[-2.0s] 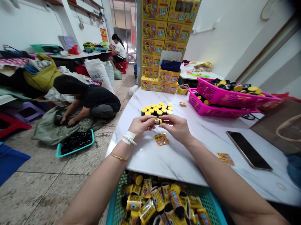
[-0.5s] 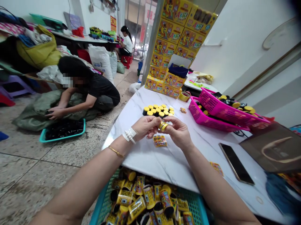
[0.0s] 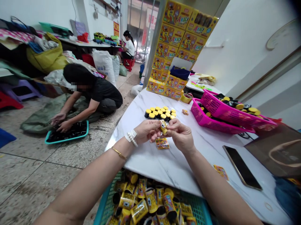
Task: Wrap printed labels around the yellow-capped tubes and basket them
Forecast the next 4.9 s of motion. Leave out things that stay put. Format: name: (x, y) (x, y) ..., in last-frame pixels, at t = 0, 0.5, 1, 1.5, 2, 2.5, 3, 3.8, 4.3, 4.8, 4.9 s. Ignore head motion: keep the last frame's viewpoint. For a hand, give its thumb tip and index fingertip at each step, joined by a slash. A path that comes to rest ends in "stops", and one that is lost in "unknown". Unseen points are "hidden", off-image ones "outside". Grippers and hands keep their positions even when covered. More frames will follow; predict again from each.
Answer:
yellow-capped black tube: (164, 128) (159, 131) (167, 173) (157, 210) stops
yellow printed label: (162, 143) (162, 143) (162, 143) (162, 142) (168, 136) (164, 128) (168, 125) (166, 125) (163, 126) (164, 129) (163, 129)
left hand: (165, 122)/(163, 130) (165, 121)/(162, 131) (158, 115)/(155, 123) (164, 132)/(159, 132) (163, 133)/(160, 133) (163, 124)/(157, 127) (163, 116)/(161, 125) (160, 119)/(158, 121) (164, 124)/(161, 126) stops
right hand: (166, 133)/(168, 130) (164, 133)/(163, 130) (177, 173)/(165, 171) (162, 143)/(163, 141) (164, 137)/(164, 130) (165, 125)/(165, 132) (170, 120)/(170, 131) (168, 122)/(165, 132) (164, 125)/(160, 131) (173, 119)/(176, 119) (174, 119)/(177, 120)

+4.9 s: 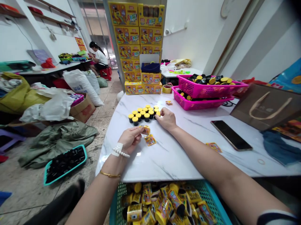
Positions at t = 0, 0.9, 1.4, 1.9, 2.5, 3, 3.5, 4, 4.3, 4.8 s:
yellow-capped black tube: (159, 114) (147, 123) (145, 125) (147, 123) (146, 126) (147, 128) (148, 124) (148, 123) (146, 124) (148, 128)
yellow printed label: (146, 131) (139, 125) (137, 126) (139, 125) (139, 126) (141, 127) (135, 124) (139, 126) (138, 126) (140, 128)
left hand: (146, 128)/(145, 129) (137, 124)/(136, 125) (136, 123)/(135, 125) (135, 123)/(136, 124) (136, 123)/(137, 124) (141, 123)/(139, 127) (137, 121)/(132, 125) (135, 123)/(135, 125) (136, 123)/(135, 125) (139, 122)/(137, 127)
right hand: (157, 115)/(160, 115) (148, 122)/(149, 121) (146, 122)/(149, 124) (148, 122)/(151, 122) (146, 126)/(151, 126) (148, 128)/(143, 123) (147, 125)/(150, 121) (150, 121)/(148, 119) (148, 124)/(148, 120) (146, 128)/(147, 125)

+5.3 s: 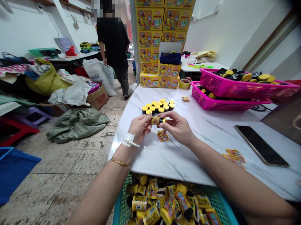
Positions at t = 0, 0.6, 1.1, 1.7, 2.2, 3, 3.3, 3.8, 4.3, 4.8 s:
yellow printed label: (155, 121) (155, 123) (155, 123) (157, 124) (156, 122) (158, 124) (155, 121) (157, 122) (157, 127) (157, 126)
left hand: (155, 113)/(151, 120) (161, 120)/(159, 121) (162, 123)/(161, 117) (161, 124)/(163, 120) (162, 122)/(160, 121) (161, 124)/(160, 121) (157, 115)/(155, 120) (162, 123)/(161, 119) (156, 114)/(157, 124) (158, 114)/(157, 127)

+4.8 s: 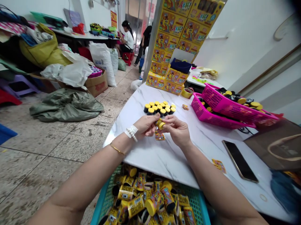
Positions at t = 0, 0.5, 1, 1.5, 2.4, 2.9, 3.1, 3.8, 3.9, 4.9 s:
yellow-capped black tube: (160, 124) (156, 128) (164, 160) hidden hidden hidden hidden hidden hidden hidden
yellow-capped black tube: hidden hidden hidden (168, 111) (168, 111) (168, 111) (168, 111) (161, 112) (162, 112) (160, 117)
yellow printed label: (159, 124) (156, 128) (164, 160) hidden hidden hidden hidden hidden hidden hidden
yellow printed label: (160, 136) (160, 136) (160, 136) (159, 134) (167, 121) (165, 122) (163, 122) (153, 116) stops
left hand: (163, 113)/(159, 125) (164, 118)/(157, 126) (152, 122)/(152, 124) (159, 123)/(155, 129) (160, 112)/(157, 120) (162, 118)/(163, 118) (163, 120)/(162, 121) (155, 113)/(152, 116) stops
right hand: (163, 127)/(164, 122) (162, 130)/(163, 128) (159, 165)/(155, 156) (160, 132)/(160, 129) (169, 116)/(168, 124) (169, 117)/(166, 128) (168, 118)/(165, 128) (159, 111)/(162, 110) (159, 113)/(161, 110) (163, 112)/(165, 116)

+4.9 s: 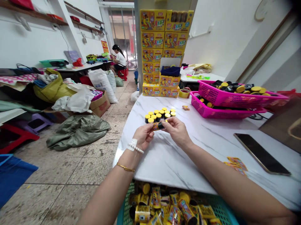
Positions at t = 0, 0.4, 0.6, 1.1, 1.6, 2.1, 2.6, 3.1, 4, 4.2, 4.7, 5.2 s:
yellow-capped black tube: (161, 125) (164, 124) (165, 123) (158, 129) (159, 128) (160, 126) (161, 128) (163, 132) (161, 135) (163, 132) (162, 134) (160, 134)
yellow printed label: (155, 126) (156, 125) (157, 124) (155, 129) (157, 128) (159, 126) (160, 128) (162, 133) (160, 135) stops
left hand: (154, 123)/(154, 125) (154, 122)/(153, 124) (154, 120)/(152, 121) (162, 127)/(159, 127) (160, 126)/(157, 127) (160, 122)/(158, 125) (165, 133)/(164, 127) (162, 123)/(163, 134) (160, 122)/(160, 137) stops
right hand: (162, 121)/(165, 123) (163, 125)/(167, 120) (164, 125)/(167, 119) (159, 133)/(157, 126) (162, 131)/(161, 123) (162, 130)/(163, 124) (164, 123)/(163, 130) (164, 133)/(159, 122) (164, 135)/(163, 131) (166, 132)/(169, 129) (164, 133)/(163, 127) (164, 138)/(164, 135)

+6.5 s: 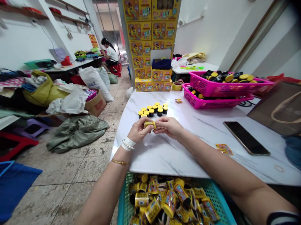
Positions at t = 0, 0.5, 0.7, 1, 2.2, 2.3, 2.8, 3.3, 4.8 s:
left hand: (155, 126)/(153, 124) (152, 121)/(153, 127) (151, 119)/(150, 128) (151, 120)/(153, 127) (150, 120)/(148, 120) (152, 122)/(151, 120) (150, 119)/(149, 120) stops
right hand: (154, 123)/(156, 124) (155, 130)/(155, 126) (153, 129)/(153, 127) (152, 130)/(153, 129) (151, 127)/(154, 119) (151, 126)/(152, 121) (152, 125)/(153, 121) (153, 127)/(154, 122) (150, 128)/(151, 125)

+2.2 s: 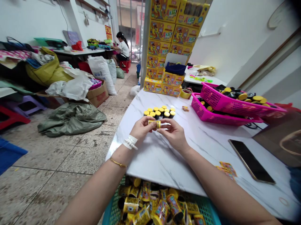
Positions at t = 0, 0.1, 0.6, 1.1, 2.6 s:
right hand: (158, 130)/(161, 121) (158, 129)/(160, 123) (159, 128)/(160, 124) (160, 130)/(161, 125) (157, 131)/(157, 128)

